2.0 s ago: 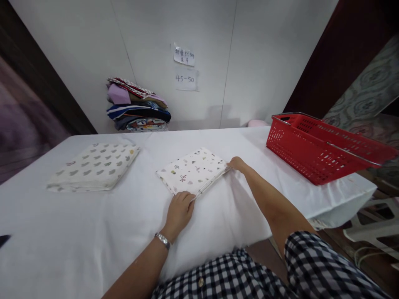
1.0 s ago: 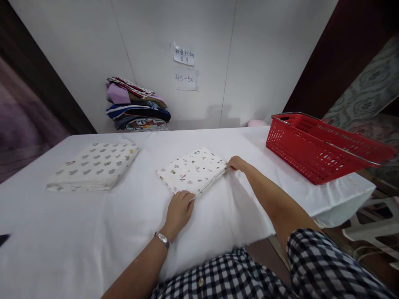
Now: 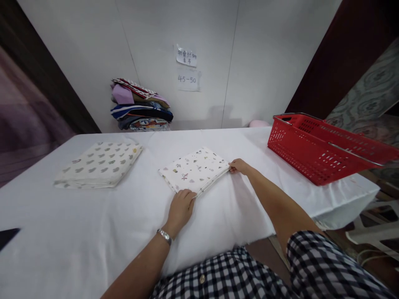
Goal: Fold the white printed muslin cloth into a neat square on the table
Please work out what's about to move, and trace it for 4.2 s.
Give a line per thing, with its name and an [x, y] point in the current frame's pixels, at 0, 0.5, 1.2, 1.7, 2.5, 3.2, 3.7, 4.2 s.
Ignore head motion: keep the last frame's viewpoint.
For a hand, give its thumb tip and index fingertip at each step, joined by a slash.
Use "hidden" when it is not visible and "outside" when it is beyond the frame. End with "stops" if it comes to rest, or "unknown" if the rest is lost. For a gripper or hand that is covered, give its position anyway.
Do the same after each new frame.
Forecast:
left hand: [194, 199]/[197, 196] [194, 199]/[198, 197] [188, 199]/[192, 199] [172, 176]/[162, 174] [175, 172]/[164, 164] [170, 164]/[163, 165] [174, 152]/[173, 149] [184, 196]/[185, 191]
right hand: [227, 165]/[230, 167] [216, 167]/[214, 161] [218, 172]/[215, 167] [217, 172]/[215, 167] [209, 179]/[210, 171] [213, 157]/[212, 153] [209, 176]/[210, 167] [209, 182]/[210, 173]

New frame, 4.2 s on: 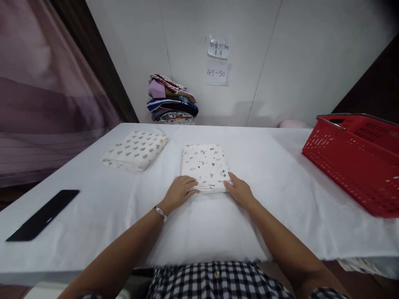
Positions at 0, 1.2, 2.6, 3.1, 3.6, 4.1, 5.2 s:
right hand: [226, 181]/[228, 173] [223, 187]/[219, 185] [223, 187]/[219, 186] [223, 189]/[219, 187] [223, 187]/[219, 186] [223, 186]/[218, 185] [224, 187]/[220, 189]

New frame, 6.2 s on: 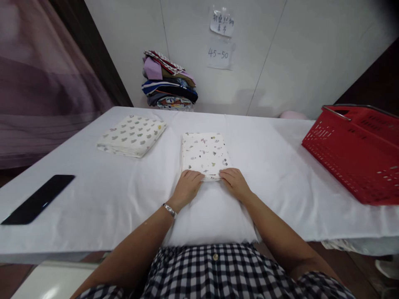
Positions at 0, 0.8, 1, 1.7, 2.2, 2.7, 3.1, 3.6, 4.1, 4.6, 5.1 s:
left hand: [202, 181]/[205, 178] [199, 181]/[202, 179] [197, 180]/[201, 179] [202, 180]/[205, 177] [201, 180]/[206, 177] [200, 180]/[205, 177] [194, 182]/[197, 180] [178, 182]/[182, 183] stops
right hand: [223, 178]/[217, 175] [222, 179]/[217, 176] [221, 179]/[216, 176] [224, 179]/[221, 172] [234, 179]/[230, 171] [234, 178]/[230, 172] [234, 179]/[229, 173] [217, 182]/[211, 178] [188, 182]/[187, 182] [185, 181]/[184, 183] [185, 188]/[181, 181]

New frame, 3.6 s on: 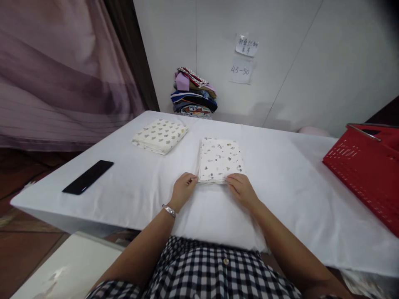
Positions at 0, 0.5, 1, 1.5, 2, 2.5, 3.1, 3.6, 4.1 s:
left hand: [196, 179]/[198, 181] [198, 181]/[196, 181] [197, 181]/[196, 182] [196, 179]/[197, 180] [194, 176]/[195, 178] [206, 158]/[202, 161] [206, 151]/[201, 156] [205, 146]/[201, 152] [204, 143]/[201, 148]
right hand: [231, 184]/[225, 180] [203, 181]/[202, 181] [202, 179]/[200, 182] [201, 186]/[198, 180] [202, 183]/[197, 178] [202, 187]/[194, 177] [201, 190]/[191, 180] [198, 191]/[191, 181] [198, 191]/[190, 181]

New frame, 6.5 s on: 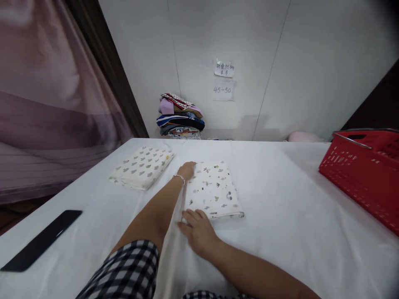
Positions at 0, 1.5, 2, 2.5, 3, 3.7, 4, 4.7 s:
white muslin cloth with small colorful prints: [211, 189] [223, 192] [221, 190] [222, 190] [223, 190] [223, 192] stops
left hand: [190, 171]/[196, 163] [192, 207]/[189, 209] [213, 214]/[215, 205] [215, 212]/[218, 208] [215, 213]/[219, 207] [214, 215]/[221, 210] [218, 219]/[222, 211] [198, 219]/[198, 218]
right hand: [185, 231]/[177, 224] [268, 215]/[255, 214] [243, 213]/[237, 207] [240, 211]/[236, 207] [240, 212]/[235, 206] [240, 211]/[235, 207] [238, 218]/[235, 208] [251, 213]/[248, 207]

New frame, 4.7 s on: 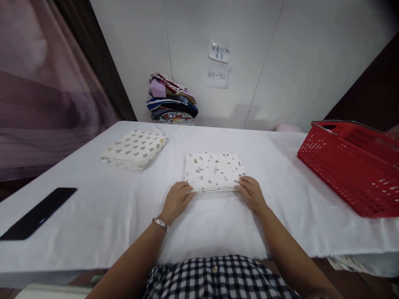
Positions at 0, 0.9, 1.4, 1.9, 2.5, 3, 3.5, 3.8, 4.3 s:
left hand: [193, 192]/[193, 191] [192, 171]/[183, 168] [192, 165]/[184, 160] [191, 155]/[184, 156] [193, 156]/[187, 153] [192, 165]/[186, 159] [186, 179]/[185, 173] [193, 189]/[192, 184] [186, 192]/[187, 186]
right hand: [239, 187]/[237, 183] [238, 176]/[244, 167] [230, 165]/[238, 158] unknown

